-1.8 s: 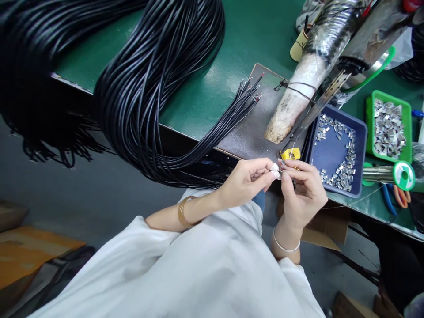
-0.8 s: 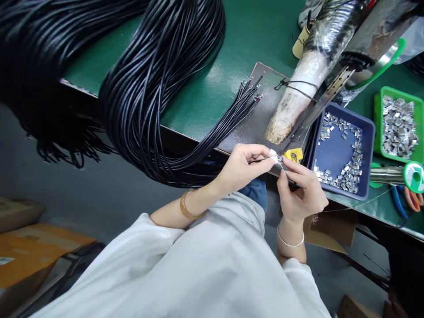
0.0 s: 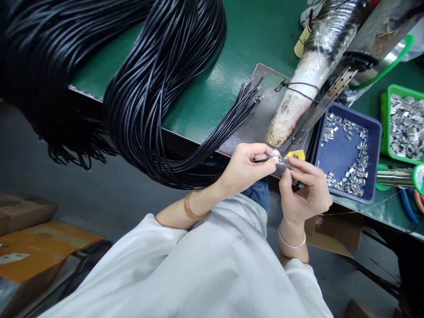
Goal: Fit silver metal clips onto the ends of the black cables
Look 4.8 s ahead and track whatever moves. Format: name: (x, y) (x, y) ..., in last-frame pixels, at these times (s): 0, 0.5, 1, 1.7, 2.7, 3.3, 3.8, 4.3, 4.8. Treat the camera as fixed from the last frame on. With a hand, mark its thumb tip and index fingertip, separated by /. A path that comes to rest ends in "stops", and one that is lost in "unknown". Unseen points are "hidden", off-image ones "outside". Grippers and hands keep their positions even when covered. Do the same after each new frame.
black cable pair: (261, 160) (262, 161) (262, 163) (262, 166) (258, 163) (258, 165) (258, 171) (258, 166) (260, 163)
left hand: (280, 162)/(279, 163) (281, 160)/(278, 164) (278, 162)/(277, 167) (280, 168)/(278, 170) (281, 163)/(278, 165) (279, 166)/(278, 167) (275, 173)/(279, 173) (279, 170)/(275, 172) (282, 163)/(280, 164)
right hand: (284, 170)/(288, 174) (285, 166)/(286, 167) (284, 171)/(286, 174) (285, 170)/(286, 172) (282, 167)/(283, 167) (285, 172)/(288, 172) (283, 174)/(283, 174) (318, 181)/(336, 174) (284, 167)/(287, 169)

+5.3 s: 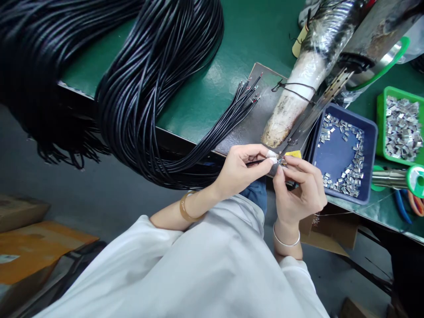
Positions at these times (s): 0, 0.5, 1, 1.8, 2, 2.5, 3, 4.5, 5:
black cable pair: hidden hidden hidden (191, 91) (205, 108) (253, 166) (256, 173) (255, 168) (255, 162)
silver metal clip: hidden hidden hidden hidden hidden (285, 166) (279, 172) (275, 167) (278, 163)
thin silver solder wire: (338, 214) (340, 214) (350, 152) (342, 142) (327, 148) (357, 226) (345, 223) (344, 221) (345, 219)
left hand: (281, 162)/(276, 163) (278, 167)/(275, 170) (264, 187)/(269, 184) (201, 113)/(199, 112) (220, 117)/(225, 115) (277, 171)/(276, 172) (281, 180)/(263, 191) (274, 173)/(271, 174) (275, 167)/(271, 170)
right hand: (279, 168)/(281, 170) (278, 171)/(281, 174) (380, 197)/(394, 181) (350, 167)/(356, 169) (345, 172)/(353, 179) (291, 173)/(292, 173) (280, 175)/(280, 172) (277, 178)/(277, 178) (280, 175)/(281, 176)

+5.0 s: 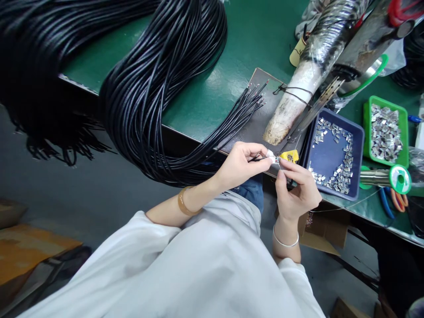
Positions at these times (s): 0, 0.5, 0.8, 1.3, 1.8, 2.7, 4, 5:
black cable pair: (256, 159) (258, 155) (258, 156) (259, 157) (258, 157) (260, 192) (251, 166) (258, 156)
silver metal clip: (278, 160) (279, 157) (280, 158) (279, 158) (279, 158) (280, 196) (275, 168) (279, 154)
thin silver solder wire: (338, 208) (335, 207) (334, 208) (333, 207) (335, 208) (327, 141) (324, 152) (339, 208)
left hand: (275, 163)/(271, 166) (276, 158)/(276, 161) (275, 160)/(275, 162) (275, 159)/(276, 161) (274, 161)/(276, 164) (269, 195)/(271, 195) (269, 171)/(265, 169) (273, 158)/(272, 161)
right hand: (279, 171)/(280, 172) (280, 166)/(282, 165) (279, 167)/(282, 167) (278, 166)/(281, 165) (279, 165)/(281, 163) (298, 168)/(302, 176) (325, 172)/(332, 164) (281, 166)/(283, 166)

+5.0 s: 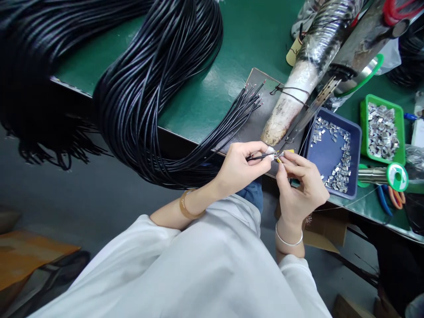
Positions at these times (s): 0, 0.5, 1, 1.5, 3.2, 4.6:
black cable pair: (256, 157) (256, 165) (252, 169) (254, 166) hidden hidden
silver metal clip: (278, 155) (279, 163) (277, 168) (272, 165) hidden hidden
thin silver solder wire: (338, 208) (337, 207) (335, 209) (334, 209) (337, 148) (345, 209)
left hand: (271, 159)/(270, 162) (271, 171)/(272, 170) (270, 173)/(269, 173) (267, 168)/(266, 170) (252, 184)/(258, 177) (275, 170)/(272, 172)
right hand: (280, 166)/(281, 167) (282, 168)/(284, 168) (279, 169)/(283, 173) (274, 176)/(272, 166) (350, 177)/(354, 170) (289, 171)/(291, 172)

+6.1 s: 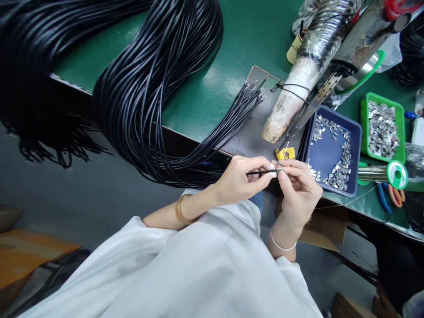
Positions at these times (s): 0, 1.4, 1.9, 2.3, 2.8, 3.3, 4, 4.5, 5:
black cable pair: (259, 172) (259, 179) (254, 164) (254, 161) (256, 156) (256, 155) (256, 154) (259, 154) (256, 162)
silver metal clip: (279, 170) (279, 177) (277, 166) (276, 162) (277, 156) (277, 155) (277, 155) (279, 155) (277, 163)
left hand: (275, 175)/(273, 177) (273, 179)/(278, 180) (275, 168)/(272, 168) (276, 166)/(274, 167) (275, 158)/(274, 160) (278, 158)/(276, 158) (274, 156)/(274, 159) (274, 157)/(275, 160) (274, 166)/(270, 168)
right hand: (278, 172)/(278, 170) (279, 176)/(279, 178) (286, 175)/(288, 173) (280, 169)/(282, 170) (277, 164)/(279, 166) (277, 163)/(279, 165) (276, 162)/(279, 164) (276, 163)/(279, 163) (284, 167)/(288, 168)

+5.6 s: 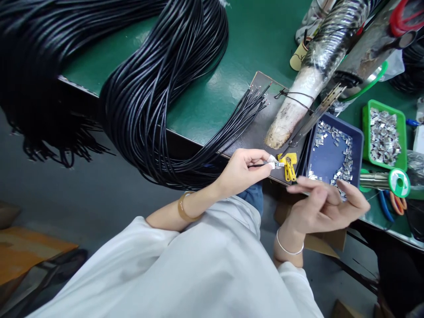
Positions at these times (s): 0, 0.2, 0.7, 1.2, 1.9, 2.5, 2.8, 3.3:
silver metal clip: (280, 164) (281, 166) (282, 162) (280, 167) (277, 173) (281, 162) stops
right hand: (315, 185)/(330, 181) (285, 172)/(289, 174) (280, 166)/(284, 167) (297, 178)/(300, 177) (281, 173)/(283, 174) (280, 169)/(283, 172) (281, 165)/(283, 167) (278, 169)/(281, 171)

